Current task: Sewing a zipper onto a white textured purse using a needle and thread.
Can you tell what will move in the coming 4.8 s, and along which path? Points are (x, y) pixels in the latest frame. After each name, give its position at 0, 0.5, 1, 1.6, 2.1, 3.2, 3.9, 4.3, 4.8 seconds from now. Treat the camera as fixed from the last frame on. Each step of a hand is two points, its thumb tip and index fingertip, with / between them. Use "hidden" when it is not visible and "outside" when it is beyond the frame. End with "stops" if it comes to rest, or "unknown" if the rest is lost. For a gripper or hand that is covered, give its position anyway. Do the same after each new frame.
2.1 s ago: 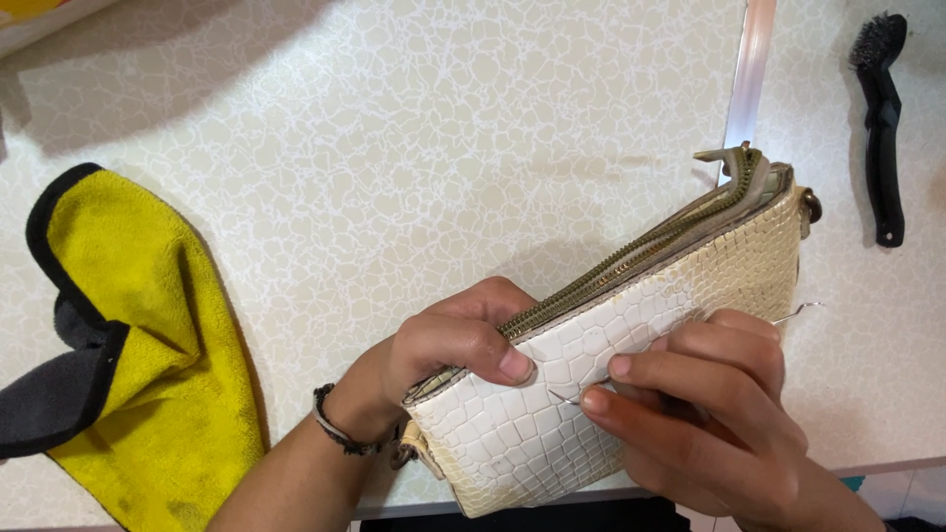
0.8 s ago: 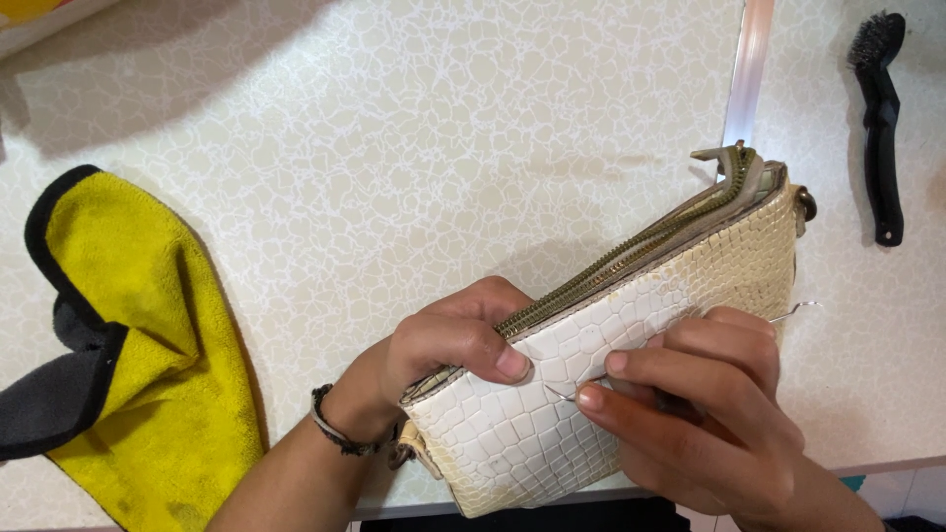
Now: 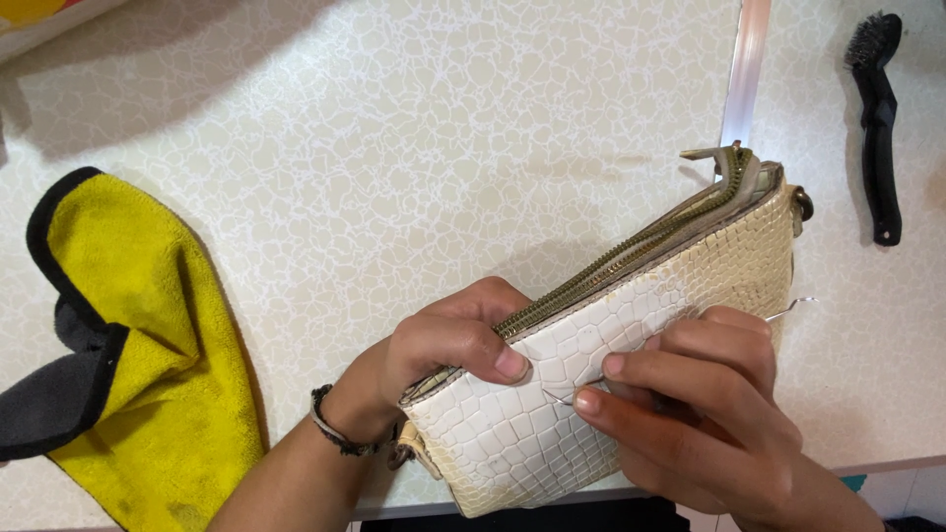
right hand: (628, 373)/(581, 395) (627, 376)/(582, 391) (625, 374)/(583, 389) (625, 376)/(583, 390) (627, 373)/(584, 389) (620, 373)/(590, 370) (609, 354)/(588, 365) stops

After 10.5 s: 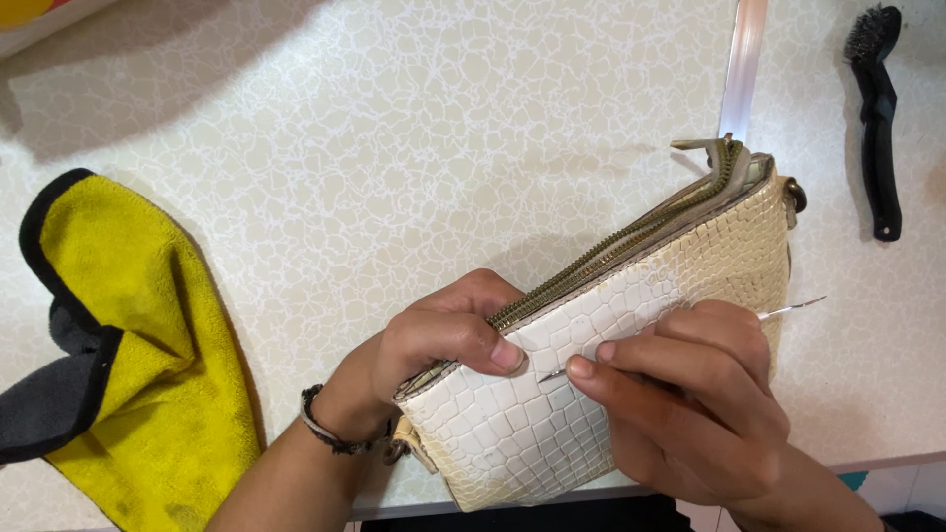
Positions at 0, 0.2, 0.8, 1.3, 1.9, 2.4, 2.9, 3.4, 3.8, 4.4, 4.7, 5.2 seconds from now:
white and tan textured purse: (605, 324) (606, 325) (604, 322) (602, 324) (603, 324) (606, 325) (604, 325) (603, 323) (603, 320) (602, 323) (602, 323) (602, 350)
double-ended metal needle pick: (667, 371) (668, 374) (666, 370) (666, 372) (667, 372) (678, 372) (667, 373) (664, 370) (664, 367) (663, 371) (662, 369) (710, 369)
right hand: (621, 363)/(580, 365) (622, 370)/(582, 372) (614, 363)/(579, 365) (622, 365)/(578, 370) (619, 369)/(581, 374) (633, 365)/(593, 380) (624, 364)/(577, 380) (622, 357)/(574, 371) (621, 358)/(576, 374) (621, 362)/(574, 378) (622, 359)/(574, 373) (652, 379)/(633, 371)

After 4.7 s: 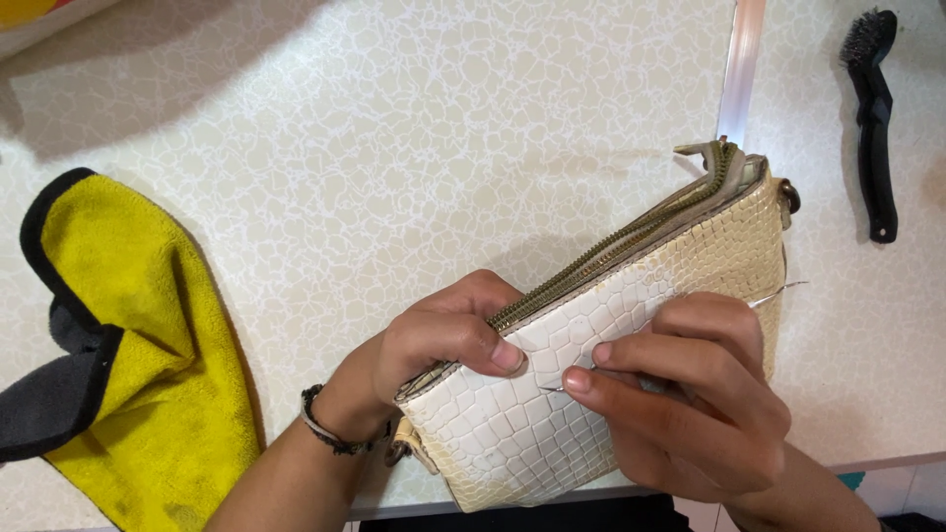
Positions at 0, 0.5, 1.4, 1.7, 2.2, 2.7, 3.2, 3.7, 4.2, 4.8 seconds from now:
white and tan textured purse: (602, 325) (601, 352) (568, 421) (575, 414) stops
double-ended metal needle pick: (661, 371) (708, 371) (712, 397) (679, 395) (665, 382) stops
left hand: (513, 362)/(488, 370) (521, 357)/(476, 356) (510, 400)/(458, 380) (519, 388)/(470, 380) (519, 391)/(481, 385) (520, 390)/(472, 378) stops
right hand: (621, 361)/(574, 375) (651, 381)/(632, 373) (673, 438)/(613, 362) (607, 425)/(605, 447) (615, 414)/(573, 421) (593, 398)/(569, 416) (600, 399)/(567, 418) (598, 405)/(564, 418) (597, 404)/(564, 422) (589, 400)/(566, 418)

